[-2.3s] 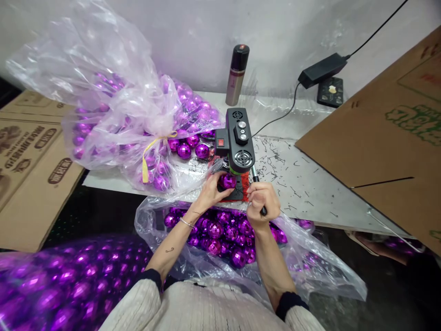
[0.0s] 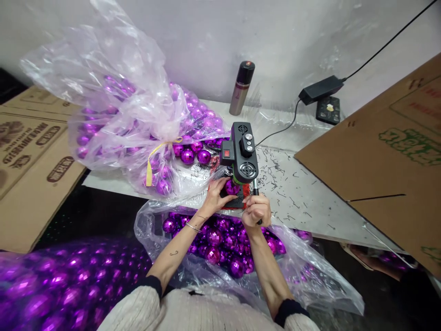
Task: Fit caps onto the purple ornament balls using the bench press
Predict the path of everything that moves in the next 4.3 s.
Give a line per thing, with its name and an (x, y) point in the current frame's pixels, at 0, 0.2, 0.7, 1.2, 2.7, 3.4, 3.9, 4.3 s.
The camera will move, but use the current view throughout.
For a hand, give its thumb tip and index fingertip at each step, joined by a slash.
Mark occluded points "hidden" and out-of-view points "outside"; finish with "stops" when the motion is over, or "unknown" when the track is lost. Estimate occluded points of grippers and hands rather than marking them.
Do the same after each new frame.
press lever with black handle: (258, 213) (259, 213) (264, 211) (264, 211) (259, 214) (271, 212) (266, 211) (265, 211)
purple ornament ball: (232, 188) (233, 187) (222, 220) hidden hidden hidden hidden hidden
purple ornament ball: (204, 157) (204, 157) (204, 157) (210, 158) (231, 188) (232, 188) (197, 221) hidden
left hand: (237, 197)/(231, 179) (237, 196)/(231, 178) (226, 227)/(221, 198) (213, 163)/(210, 151) (235, 197)/(230, 179) (235, 198)/(230, 180) (199, 227)/(196, 210) (187, 166)/(197, 157)
right hand: (255, 212)/(245, 212) (259, 209)/(247, 212) (260, 202)/(250, 212) (260, 201)/(250, 211) (257, 208)/(246, 212) (267, 198)/(254, 210) (263, 201)/(252, 212) (262, 201)/(251, 211)

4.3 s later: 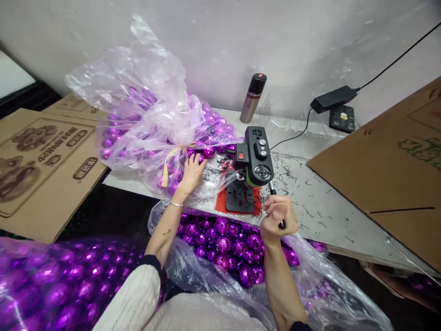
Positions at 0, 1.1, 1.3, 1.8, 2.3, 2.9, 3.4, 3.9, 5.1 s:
purple ornament ball: (198, 159) (239, 189) (241, 192) (242, 191) (243, 191) (243, 191) (243, 191) (215, 228) hidden
left hand: (198, 170)/(209, 162) (241, 196)/(236, 183) (244, 200)/(238, 184) (245, 198)/(240, 183) (246, 200)/(240, 184) (246, 200)/(241, 184) (246, 200)/(241, 184) (217, 235)/(213, 217) (209, 159)/(208, 151)
right hand: (276, 204)/(264, 215) (274, 204)/(264, 214) (274, 204)/(264, 214) (273, 209)/(262, 216) (272, 212)/(261, 217) (272, 216)/(258, 218) (273, 211)/(260, 216) (274, 206)/(263, 214) (271, 207)/(261, 215)

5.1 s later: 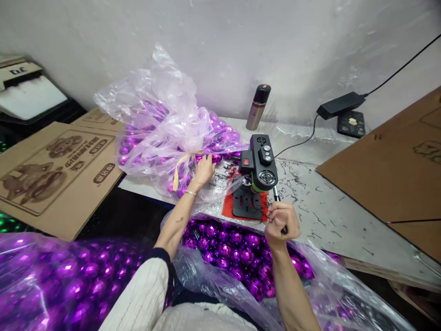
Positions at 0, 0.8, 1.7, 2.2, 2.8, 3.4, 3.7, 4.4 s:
press lever with black handle: (282, 221) (281, 220) (290, 209) stops
purple ornament ball: hidden (222, 186) outside hidden hidden hidden hidden hidden
purple ornament ball: hidden hidden hidden hidden hidden (210, 166) (219, 195) (245, 196)
clear bag of ornaments with yellow tie: (170, 140) (170, 140) (170, 140) (170, 140) (165, 129) (165, 133) stops
left hand: (215, 165)/(215, 157) (219, 184)/(222, 180) (222, 198)/(217, 197) (197, 172)/(197, 163) (182, 161)/(185, 145) (214, 172)/(213, 161) (217, 188)/(220, 192) (250, 203)/(242, 189)
right hand: (277, 212)/(267, 220) (276, 211)/(267, 219) outside unknown

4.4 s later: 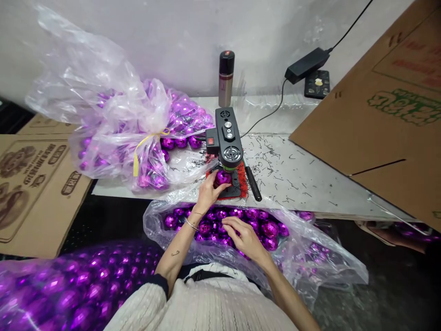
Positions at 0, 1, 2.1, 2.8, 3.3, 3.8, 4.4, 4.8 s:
press lever with black handle: (253, 184) (253, 184) (249, 196) (255, 191) (251, 194) (252, 193) (256, 188) (255, 189)
purple ornament ball: (223, 177) (226, 178) (228, 178) (223, 189) hidden hidden hidden hidden
purple ornament ball: hidden hidden hidden hidden hidden (197, 148) (221, 174) (226, 178)
left hand: (229, 184)/(220, 172) (232, 185)/(224, 171) (233, 186)/(226, 172) (229, 201)/(221, 182) (194, 150)/(194, 148) (200, 145)/(199, 145) (225, 180)/(218, 169) (232, 185)/(223, 170)
right hand: (223, 226)/(217, 225) (244, 201)/(269, 181) (244, 192)/(237, 195) (248, 180)/(240, 192) (246, 184)/(238, 193) (246, 181)/(239, 192) (247, 172)/(240, 186) (246, 176)/(238, 187)

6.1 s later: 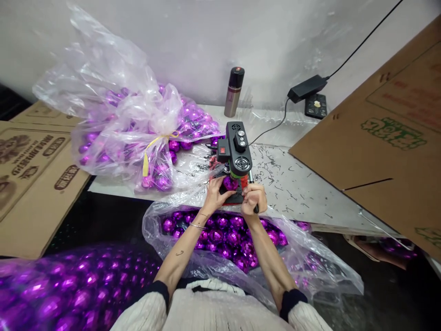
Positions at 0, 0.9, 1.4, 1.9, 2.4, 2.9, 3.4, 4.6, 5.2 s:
press lever with black handle: (254, 202) (259, 203) (259, 204) (257, 203) (265, 197) (263, 199) (260, 202) (265, 201) (258, 201)
purple ornament ball: hidden hidden hidden (194, 153) (216, 186) (229, 185) (230, 185) (229, 189) hidden
left hand: (235, 192)/(227, 178) (219, 219)/(223, 214) (196, 169)/(194, 173) (199, 154)/(194, 145) (219, 187)/(211, 174) (233, 192)/(226, 177) (234, 193)/(228, 177) (231, 198)/(228, 182) (176, 160)/(180, 154)
right hand: (252, 195)/(243, 201) (256, 192)/(246, 200) (254, 194)/(246, 201) (253, 193)/(244, 200) (258, 183)/(249, 194) (256, 186)/(248, 195) (254, 190)/(246, 198) (259, 187)/(249, 198) (255, 191)/(245, 199)

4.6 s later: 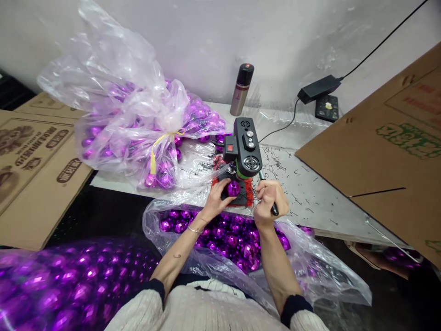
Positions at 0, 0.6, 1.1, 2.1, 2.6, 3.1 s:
press lever with black handle: (271, 204) (264, 204) (264, 206) (270, 202) (270, 204) (262, 207)
purple ornament ball: hidden hidden (201, 160) (232, 186) stops
left hand: (234, 198)/(232, 182) (179, 156)/(183, 151) (199, 156)/(200, 152) (236, 194)/(232, 178) stops
right hand: (265, 190)/(254, 200) (261, 194)/(250, 201) (261, 194)/(250, 201) (264, 188)/(254, 198) (264, 190)/(253, 198) (258, 199)/(247, 202)

